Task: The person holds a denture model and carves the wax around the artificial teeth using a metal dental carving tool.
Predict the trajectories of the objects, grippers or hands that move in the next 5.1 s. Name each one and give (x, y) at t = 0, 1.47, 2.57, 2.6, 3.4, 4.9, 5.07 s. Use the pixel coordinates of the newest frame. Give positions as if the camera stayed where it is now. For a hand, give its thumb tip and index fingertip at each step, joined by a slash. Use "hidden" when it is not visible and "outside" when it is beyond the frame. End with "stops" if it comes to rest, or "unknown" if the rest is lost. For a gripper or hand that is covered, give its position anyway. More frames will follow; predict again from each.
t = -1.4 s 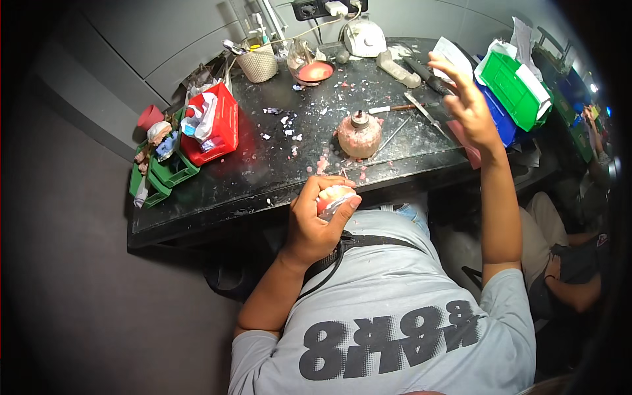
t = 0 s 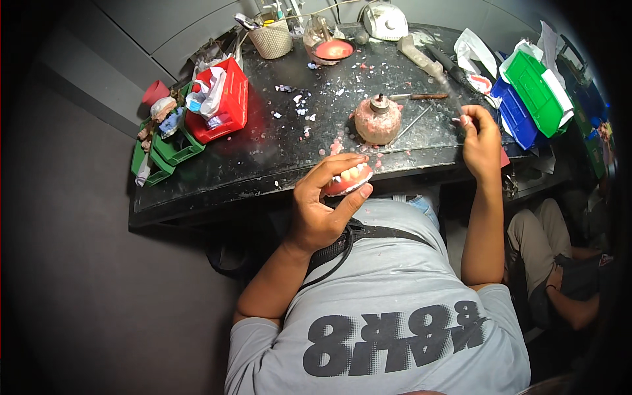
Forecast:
pink wax denture model on plaster base: (348, 181) (352, 194) (351, 199) (350, 199) (351, 200) (354, 205) (353, 199)
metal dental carving tool: hidden (414, 223) (412, 227) (412, 227) (416, 226) (440, 195) (450, 193)
left hand: (368, 187)/(360, 159) (374, 196)/(359, 170) (368, 198)/(360, 177) (368, 198)/(360, 177) (369, 204)/(362, 181) (373, 221)/(371, 203) (373, 206)/(369, 186)
right hand: (461, 111)/(460, 109) (382, 206)/(381, 192) (381, 210)/(380, 196) (381, 210)/(381, 196) (384, 206)/(383, 196) (410, 185)/(404, 180) (423, 187)/(414, 174)

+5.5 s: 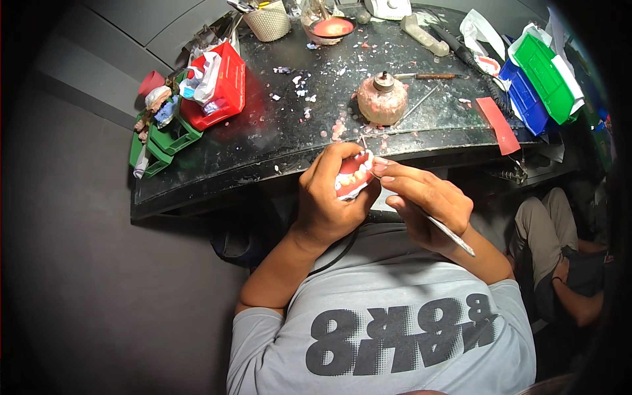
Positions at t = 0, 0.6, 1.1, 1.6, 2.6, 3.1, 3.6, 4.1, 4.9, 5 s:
pink wax denture model on plaster base: (354, 176) (354, 177) (352, 178) (356, 175) (356, 155) (363, 156) (360, 167) (357, 178) stops
metal dental carving tool: (424, 213) (420, 214) (427, 209) (453, 190) (442, 170) (440, 176) (431, 200) (423, 215) (423, 210) (424, 208)
left hand: (376, 177)/(361, 150) (375, 175)/(359, 153) (375, 185)/(366, 164) (378, 181)/(367, 163) (367, 168)/(365, 132) (374, 170)/(361, 130) (376, 174)/(373, 137) (372, 193)/(377, 153) stops
right hand: (386, 191)/(387, 177) (384, 189)/(388, 176) (389, 184)/(387, 175) (417, 167)/(414, 153) (414, 154)/(408, 137) (410, 160)/(404, 137) (396, 180)/(397, 159) (389, 192)/(389, 176) (387, 186)/(388, 175) (388, 184)/(389, 173)

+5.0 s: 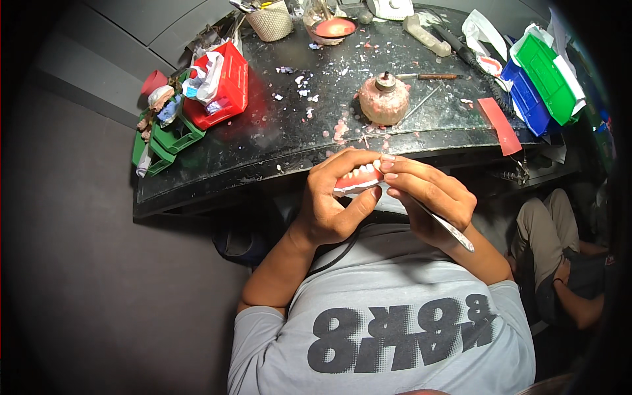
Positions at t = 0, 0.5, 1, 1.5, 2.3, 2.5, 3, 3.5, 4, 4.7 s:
pink wax denture model on plaster base: (358, 178) (364, 175) (364, 173) (368, 169) (368, 169) (369, 168) (368, 170) (366, 171) (352, 160) (355, 164)
metal dental carving tool: (425, 208) (439, 202) (432, 209) (439, 207) (426, 214) (424, 216) (424, 215) (438, 204) (439, 195) (443, 188)
left hand: (371, 191)/(380, 157) (374, 189)/(380, 152) (373, 184)/(379, 145) (378, 181)/(379, 143) (390, 181)/(377, 142) (392, 182)/(375, 141) (381, 181)/(376, 144) (377, 180)/(376, 144) (354, 168)/(347, 136) (353, 169)/(354, 147)
right hand: (389, 184)/(390, 173) (403, 180)/(407, 167) (397, 187)/(401, 171) (402, 182)/(407, 169) (389, 187)/(395, 171) (388, 187)/(393, 173) (391, 186)/(396, 172) (401, 177)/(404, 167) (400, 186)/(403, 171) unknown

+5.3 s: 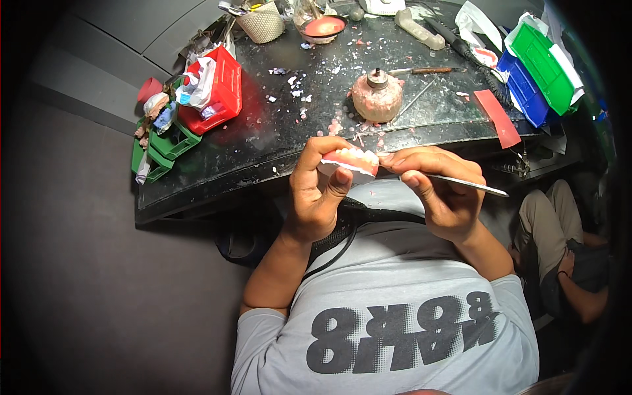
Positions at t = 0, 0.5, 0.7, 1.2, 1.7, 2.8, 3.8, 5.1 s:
pink wax denture model on plaster base: (351, 164) (351, 163) (351, 163) (351, 169) (355, 184) stops
metal dental carving tool: (442, 179) (443, 175) (444, 175) (435, 184) (433, 183) (427, 202) (448, 198) (442, 186)
left hand: (349, 168)/(348, 147) (349, 167)/(349, 145) (347, 168)/(349, 146) (328, 147)/(357, 138) (346, 146)/(366, 162) (346, 146)/(361, 161) (348, 139)/(370, 157) (363, 192)/(379, 174)
right hand: (399, 172)/(398, 162) (398, 169)/(397, 160) (401, 171)/(398, 161) (398, 185)/(395, 170) (391, 185)/(386, 176) (384, 191)/(382, 181) (407, 191)/(392, 157) (402, 186)/(402, 166)

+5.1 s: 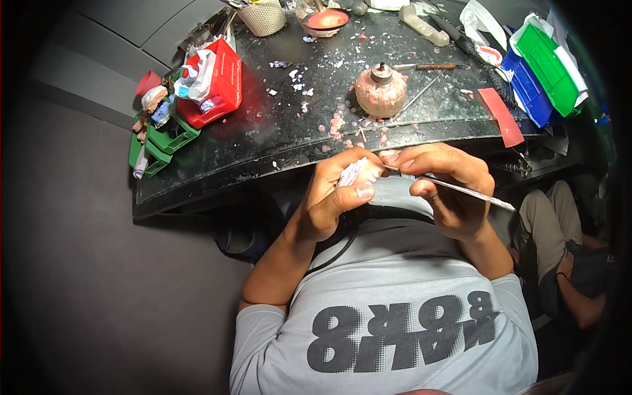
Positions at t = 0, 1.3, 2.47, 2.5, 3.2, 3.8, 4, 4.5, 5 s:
pink wax denture model on plaster base: (358, 176) (343, 172) (362, 157) (362, 157) (362, 160) (360, 160) (358, 161) (355, 175) (356, 176)
metal dental carving tool: (446, 185) (474, 157) (430, 204) (429, 204) (421, 207) (422, 206) (433, 198) (440, 185) (440, 180)
left hand: (366, 188)/(382, 170) (317, 145)/(382, 155) (382, 169)/(361, 143) (382, 170)/(361, 145) (378, 167)/(362, 146) (379, 167)/(359, 147) (378, 167)/(356, 145) (393, 185)/(355, 155) (389, 184)/(354, 162)
right hand: (406, 183)/(406, 163) (451, 172)/(443, 161) (394, 176)/(395, 159) (393, 178)/(393, 161) (388, 176)/(390, 161) (391, 178)/(392, 162) (395, 170)/(397, 158) (395, 178)/(393, 165) (395, 175)/(394, 166)

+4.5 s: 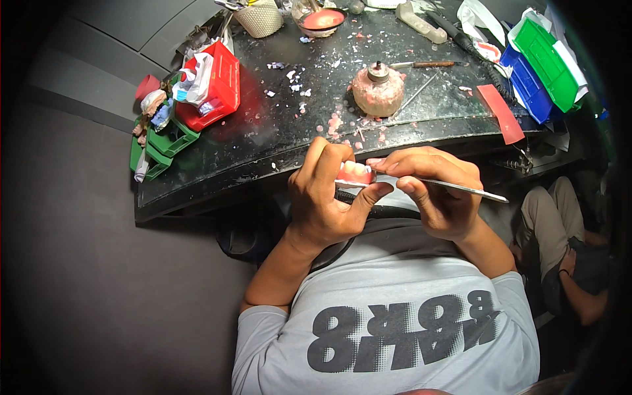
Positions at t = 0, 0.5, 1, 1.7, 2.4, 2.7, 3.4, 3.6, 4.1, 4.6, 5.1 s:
pink wax denture model on plaster base: (354, 175) (354, 176) (354, 175) (354, 175) (358, 201) (360, 192) (360, 169) (359, 169) (361, 173) (365, 183) (360, 198)
metal dental carving tool: (438, 184) (438, 179) (438, 179) (440, 178) (442, 193) (447, 188) (433, 203) (431, 203) (436, 200) (441, 191) (443, 189)
left hand: (392, 185)/(353, 155) (388, 183)/(353, 162) (389, 185)/(353, 162) (392, 188)/(354, 165) (383, 228)/(362, 201) (389, 216)/(366, 194) (399, 182)/(356, 162) (399, 182)/(354, 163) (394, 182)/(358, 168) (385, 195)/(364, 178) (384, 222)/(382, 187)
right hand: (393, 178)/(391, 165) (393, 175)/(392, 165) (394, 175)/(391, 165) (395, 177)/(392, 169) (395, 198)/(394, 190) (396, 189)/(396, 182) (389, 175)/(390, 165) (389, 175)/(390, 165) (394, 173)/(393, 164) (397, 176)/(397, 166) (396, 185)/(397, 179)

